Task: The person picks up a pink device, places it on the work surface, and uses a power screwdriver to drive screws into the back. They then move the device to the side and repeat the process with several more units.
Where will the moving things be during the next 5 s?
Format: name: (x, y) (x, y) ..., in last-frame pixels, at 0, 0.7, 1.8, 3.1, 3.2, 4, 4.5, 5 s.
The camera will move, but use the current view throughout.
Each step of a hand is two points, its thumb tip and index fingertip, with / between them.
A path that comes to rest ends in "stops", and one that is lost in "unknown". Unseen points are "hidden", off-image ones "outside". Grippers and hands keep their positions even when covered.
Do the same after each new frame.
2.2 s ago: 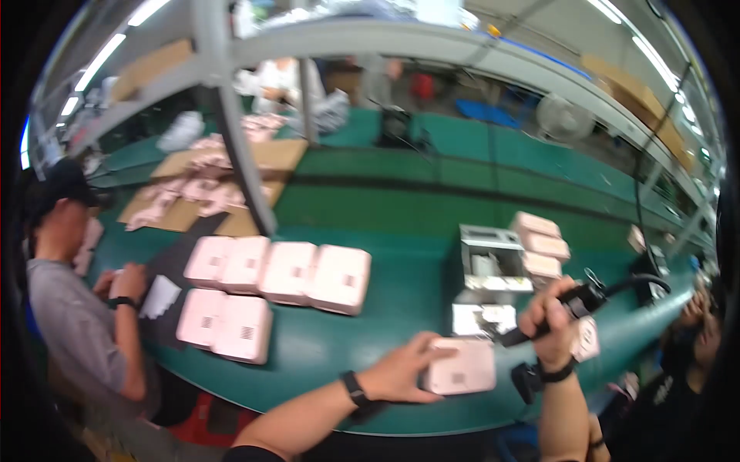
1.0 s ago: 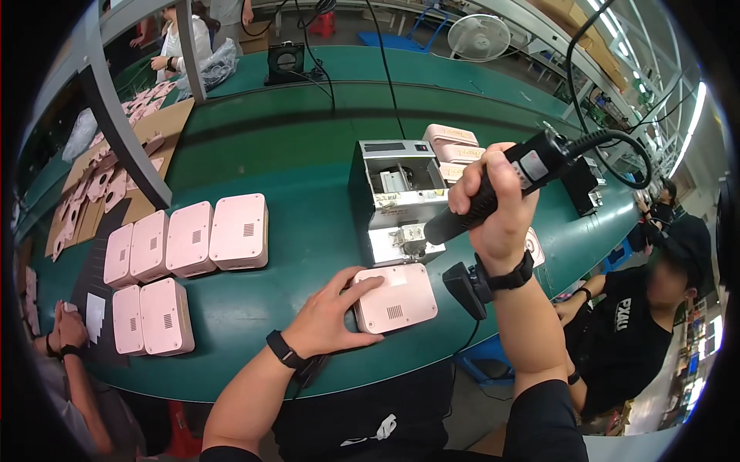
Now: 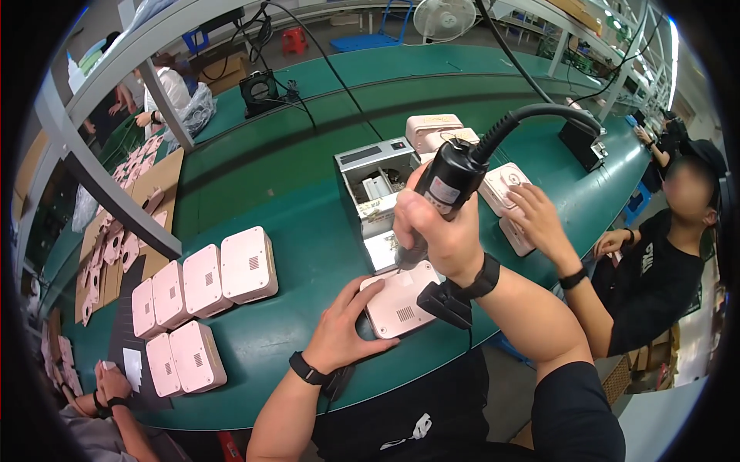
black power screwdriver: (439, 196) (479, 170) (425, 227) (522, 274) (516, 278) (515, 242) (505, 203) (527, 265)
pink device: (402, 299) (421, 308) (411, 310) (413, 302) stops
left hand: (396, 340)/(383, 282) (409, 350)/(402, 293) (411, 345)/(414, 293) (402, 342)/(405, 290) (402, 342)/(405, 291) (403, 343)/(406, 292) (400, 343)/(404, 292) (397, 343)/(401, 294)
right hand: (403, 198)/(411, 196) (448, 152)/(447, 154) (375, 238)/(387, 222) (510, 271)/(495, 250) (499, 280)/(489, 257) (509, 228)/(494, 213) (491, 179)/(482, 180) (520, 254)/(512, 241)

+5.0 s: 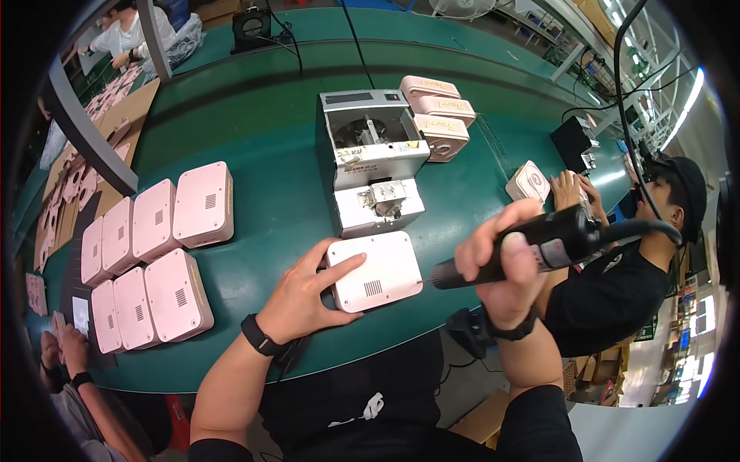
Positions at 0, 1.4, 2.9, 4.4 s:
black power screwdriver: (520, 248) (458, 267) (569, 396) hidden
pink device: (375, 270) (352, 273) (401, 287) (497, 209)
left hand: (354, 312)/(365, 258) (356, 309)/(367, 254) (389, 294)/(372, 263) (225, 305)/(180, 275)
right hand: (516, 235)/(505, 219) (485, 256)/(452, 215) (589, 431)/(592, 367) (530, 313)/(516, 291)

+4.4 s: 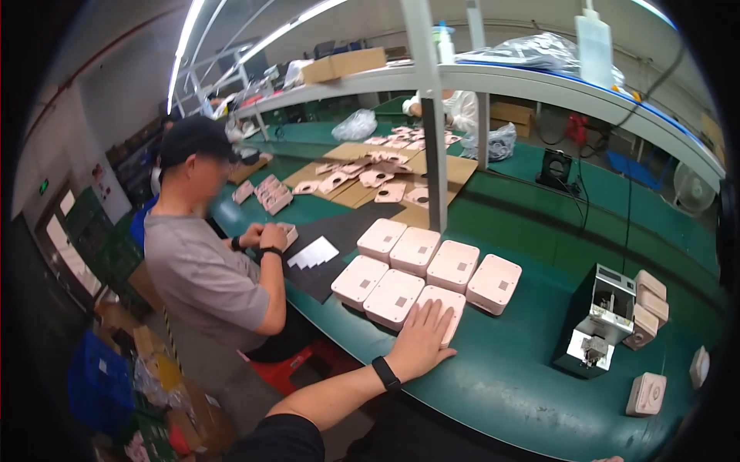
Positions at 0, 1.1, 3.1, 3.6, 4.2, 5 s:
black power screwdriver: hidden (675, 350) (653, 356) (650, 354) (666, 341) (641, 342)
pink device: (437, 314) (566, 382) hidden hidden (562, 384) (560, 384)
left hand: (459, 349)/(455, 309) (522, 416)/(562, 377) unknown
right hand: outside/(614, 461) (686, 328)/(679, 328) (652, 339)/(651, 340) (646, 338)/(646, 338) (665, 319)/(662, 321) (638, 326)/(636, 326)

